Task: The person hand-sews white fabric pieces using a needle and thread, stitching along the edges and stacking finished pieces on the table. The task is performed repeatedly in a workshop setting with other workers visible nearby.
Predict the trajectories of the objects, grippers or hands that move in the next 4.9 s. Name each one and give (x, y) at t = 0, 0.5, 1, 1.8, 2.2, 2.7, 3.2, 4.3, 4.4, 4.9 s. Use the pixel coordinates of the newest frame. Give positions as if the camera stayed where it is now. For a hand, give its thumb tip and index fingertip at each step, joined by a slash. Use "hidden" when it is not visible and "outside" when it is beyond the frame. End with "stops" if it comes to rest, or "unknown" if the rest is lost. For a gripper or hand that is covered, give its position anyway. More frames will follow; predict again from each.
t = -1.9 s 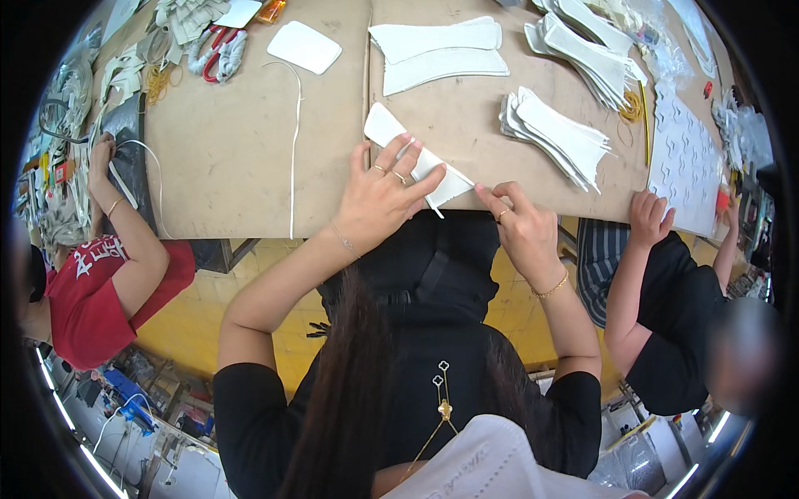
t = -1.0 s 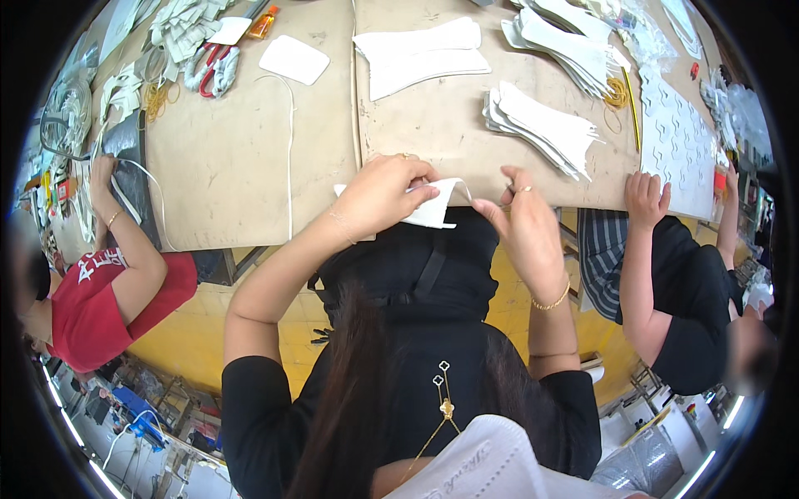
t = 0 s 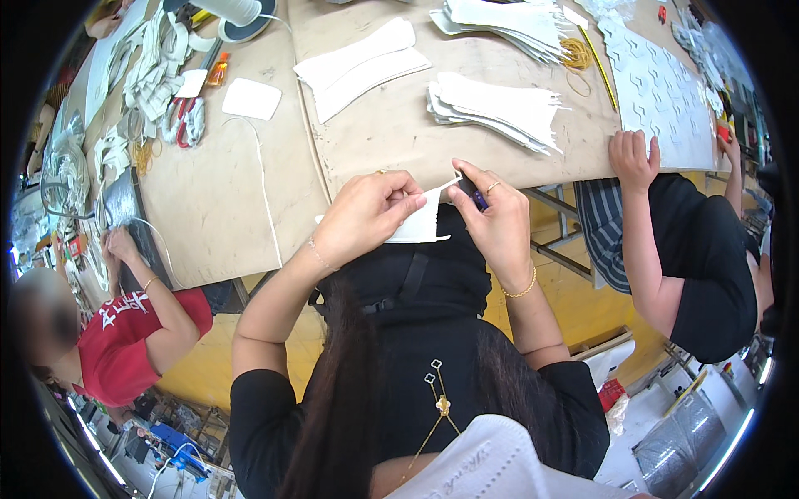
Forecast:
white fabric piece: (407, 220) (459, 192) (522, 111) (495, 103) stops
long thin white tape: (449, 183) (511, 165) (550, 196) (419, 166) (410, 173) (391, 174) (397, 172) (393, 143) (389, 144) (361, 128)
small purple-handled thread snips: (473, 192) (527, 178) (587, 213) (513, 203) (492, 200) (445, 184) hidden (417, 136) (414, 138) (399, 142)
left hand: (423, 201)/(412, 201) (481, 175)/(467, 173) (545, 127)/(551, 81) (337, 140)/(366, 140) (318, 153)/(349, 146) (325, 153)/(362, 145) (349, 155)/(376, 144) (341, 110)/(361, 107) (343, 109)/(360, 108) (326, 131)/(364, 124)
right hand: (451, 188)/(457, 158) (510, 168)/(520, 141) (574, 182)/(576, 150) (509, 192)/(514, 193) (482, 199)/(491, 191) (418, 177)/(416, 157) (397, 160)/(403, 149) (389, 137)/(391, 122) (387, 140)/(390, 124) (370, 139)/(378, 128)

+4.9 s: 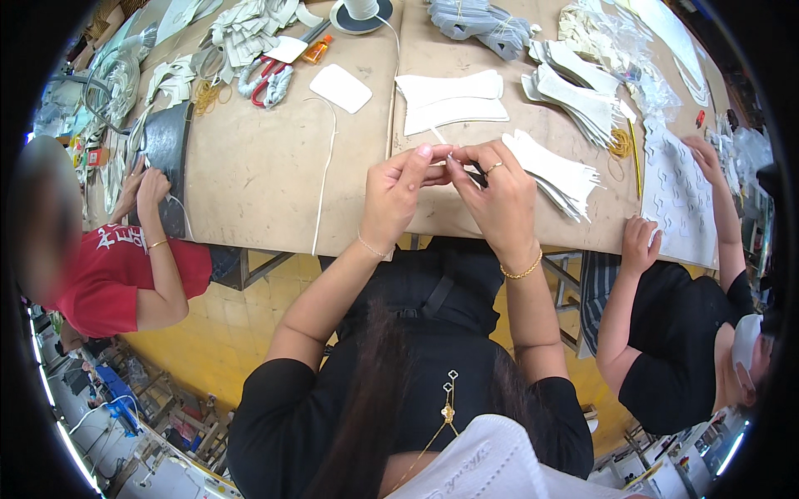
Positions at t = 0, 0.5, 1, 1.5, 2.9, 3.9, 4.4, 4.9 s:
long thin white tape: (448, 152) (461, 182) (504, 265) (554, 253) (456, 224) (433, 223) (399, 215) (376, 210)
small purple-handled thread snips: (474, 175) (532, 276) (550, 331) (593, 256) (553, 350) hidden hidden (542, 331)
left hand: (423, 143)/(449, 149) (373, 126)/(363, 105) (375, 120)/(375, 96) (547, 253)/(553, 243) (175, 14)/(185, 11) (125, 15)/(133, 9) unknown
right hand: (451, 164)/(462, 157) (565, 250)/(554, 243) (575, 316)/(571, 310) (566, 237)/(571, 227) (567, 324)/(558, 332) (597, 419)/(587, 424) (528, 297)/(528, 291) (547, 315)/(531, 329)

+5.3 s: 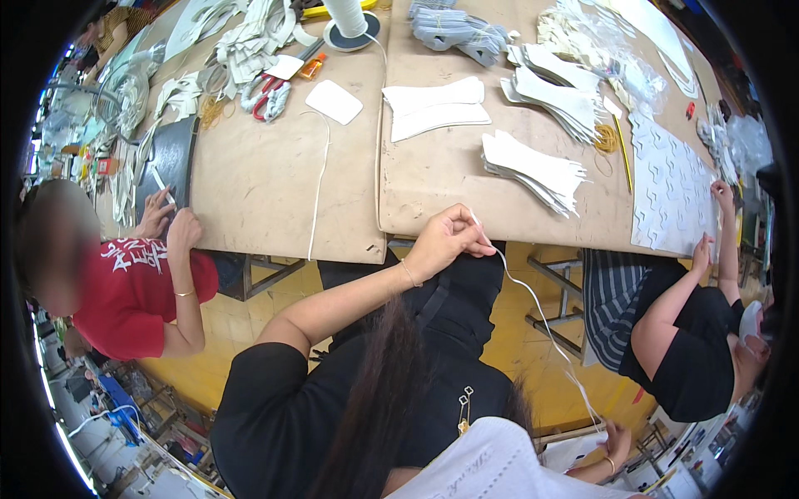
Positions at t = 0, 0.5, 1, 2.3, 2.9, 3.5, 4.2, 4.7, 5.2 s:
white fabric piece: (434, 94) (434, 94) (435, 98) (450, 202) (439, 213) (437, 212) (444, 212) (445, 209) (464, 218)
long thin white tape: (534, 299) (493, 258) (415, 139) (595, 280) (427, 188) (430, 190) (460, 206) (461, 206) (492, 221)
small purple-handled thread snips: hidden hidden hidden hidden (454, 183) (453, 182) (491, 212) (488, 206) (531, 231)
left hand: (477, 222)/(476, 226) (461, 211)/(459, 209) (413, 101)/(407, 82) (416, 217)/(418, 198) (421, 220)/(425, 200) (421, 219)/(423, 199) (416, 222)/(435, 194) (427, 227)/(454, 205) (440, 236)/(458, 208)
right hand: (614, 418)/(610, 429) (458, 226)/(459, 202) (431, 145)/(433, 134) (633, 289)/(626, 284) (432, 185)/(438, 196) (435, 184)/(441, 197) (469, 210)/(478, 222) (468, 210)/(474, 220) (507, 225)/(515, 234)

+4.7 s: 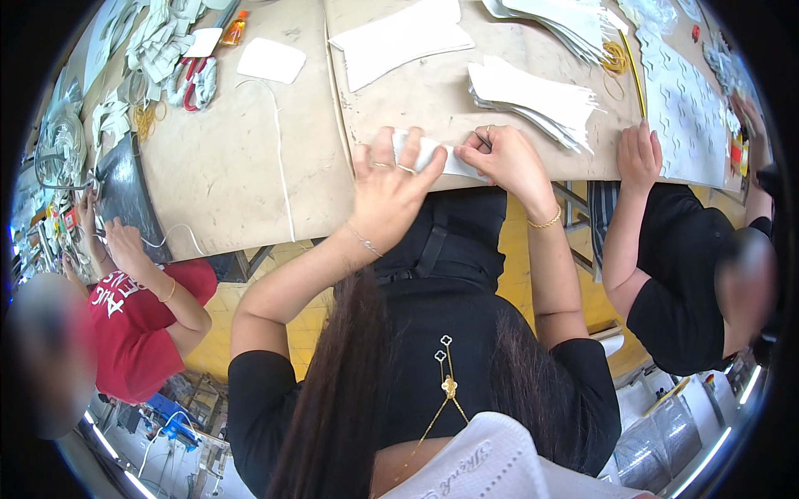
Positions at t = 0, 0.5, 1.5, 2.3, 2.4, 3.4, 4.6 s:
white fabric piece: (432, 155) (456, 161) (430, 156) (447, 186) (447, 186) (449, 177) (427, 179)
long thin white tape: (451, 147) (490, 160) (504, 158) (480, 142) (480, 143) (476, 144) (423, 148)
small purple-handled thread snips: (483, 142) (536, 167) (530, 162) (508, 158) (509, 160) hidden hidden
left hand: (415, 178)/(442, 148) (432, 185)/(447, 151) (477, 183)/(503, 163) (448, 164)/(463, 139) (449, 164)/(463, 139) (448, 116)/(446, 110) (410, 161)/(405, 145)
right hand: (460, 151)/(469, 159) (508, 163)/(518, 170) (509, 156)/(525, 157) (486, 147)/(485, 134) (489, 152)/(487, 138) (500, 187)/(483, 157) (443, 179)/(428, 154)

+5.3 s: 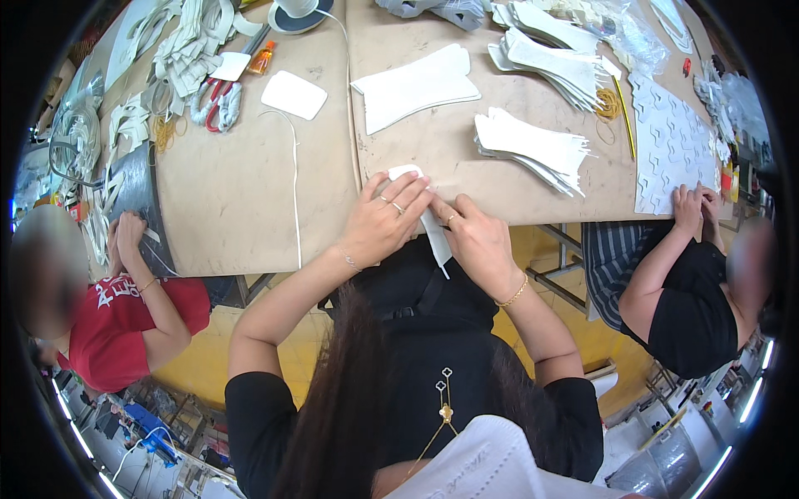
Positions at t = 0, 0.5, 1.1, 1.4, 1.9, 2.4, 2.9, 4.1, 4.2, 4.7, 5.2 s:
white fabric piece: (429, 221) (417, 193) (417, 191) (415, 190) (428, 214) (423, 250) (555, 166) (533, 142) stops
white fabric piece: (411, 72) (411, 72) (411, 72) (411, 72) (411, 72) (411, 72) (411, 72) (410, 186) (413, 192) (379, 199) (379, 199)
long thin white tape: (428, 192) (444, 197) (447, 199) (450, 201) (475, 221) (452, 236) (551, 232) (541, 236) (516, 228) (423, 188) (369, 166)
small purple-handled thread snips: hidden hidden hidden hidden (510, 230) (468, 246) (579, 239) (581, 234) (536, 207) (466, 168) (412, 199)
left hand: (415, 215)/(428, 190) (394, 194)/(407, 166) (400, 210)/(421, 186) (407, 216)/(429, 191) (427, 212)/(425, 200) (420, 244)/(411, 240) (551, 163)/(540, 150) (400, 185)/(403, 151) (425, 197)/(423, 154) (408, 181)/(421, 178) (380, 175)/(386, 156)
right hand: (453, 223)/(431, 196) (463, 228)/(448, 208) (480, 231)/(458, 210) (482, 231)/(458, 209) (492, 233)/(510, 207) (458, 249)/(464, 227) (570, 237)/(583, 219) (559, 238)/(569, 194) (511, 200)/(511, 157) (420, 167)/(421, 154) (395, 182)/(391, 169)

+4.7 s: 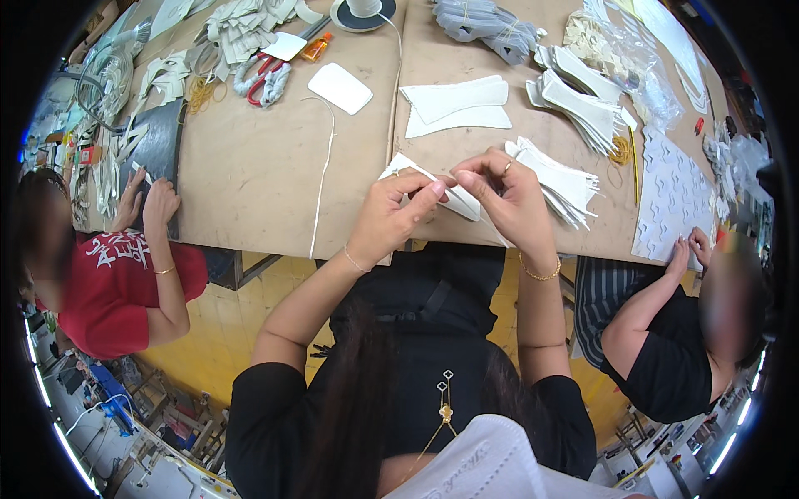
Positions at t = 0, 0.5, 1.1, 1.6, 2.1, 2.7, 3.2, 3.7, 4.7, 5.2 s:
white fabric piece: (433, 191) (433, 191) (457, 203) (441, 202) (439, 199) (458, 201) (463, 201) (470, 204) (455, 202) (457, 203)
long thin white tape: (452, 196) (407, 166) (598, 289) (445, 185) (443, 185) (483, 214) (495, 214) (495, 205) (510, 216) (505, 218)
small purple-handled thread snips: (494, 185) (442, 204) (463, 193) (475, 187) (473, 185) (526, 226) (533, 227) (531, 218) (525, 237) (518, 261)
left hand: (440, 187)/(450, 188) (416, 177)/(424, 161) (428, 214)/(438, 195) (427, 214)/(433, 195) (425, 216)/(433, 195) (425, 214)/(437, 186) (424, 217)/(440, 188) (439, 228)/(460, 199) (478, 241)/(497, 225) (471, 244)/(501, 223)
right hand: (454, 176)/(456, 166) (428, 186)/(429, 173) (642, 263)/(646, 242) (448, 187)/(454, 201) (450, 188)/(455, 200) (497, 220)/(504, 228) (509, 221)/(515, 226) (510, 208)/(515, 213) (510, 226)/(515, 217) (508, 251)/(510, 229)

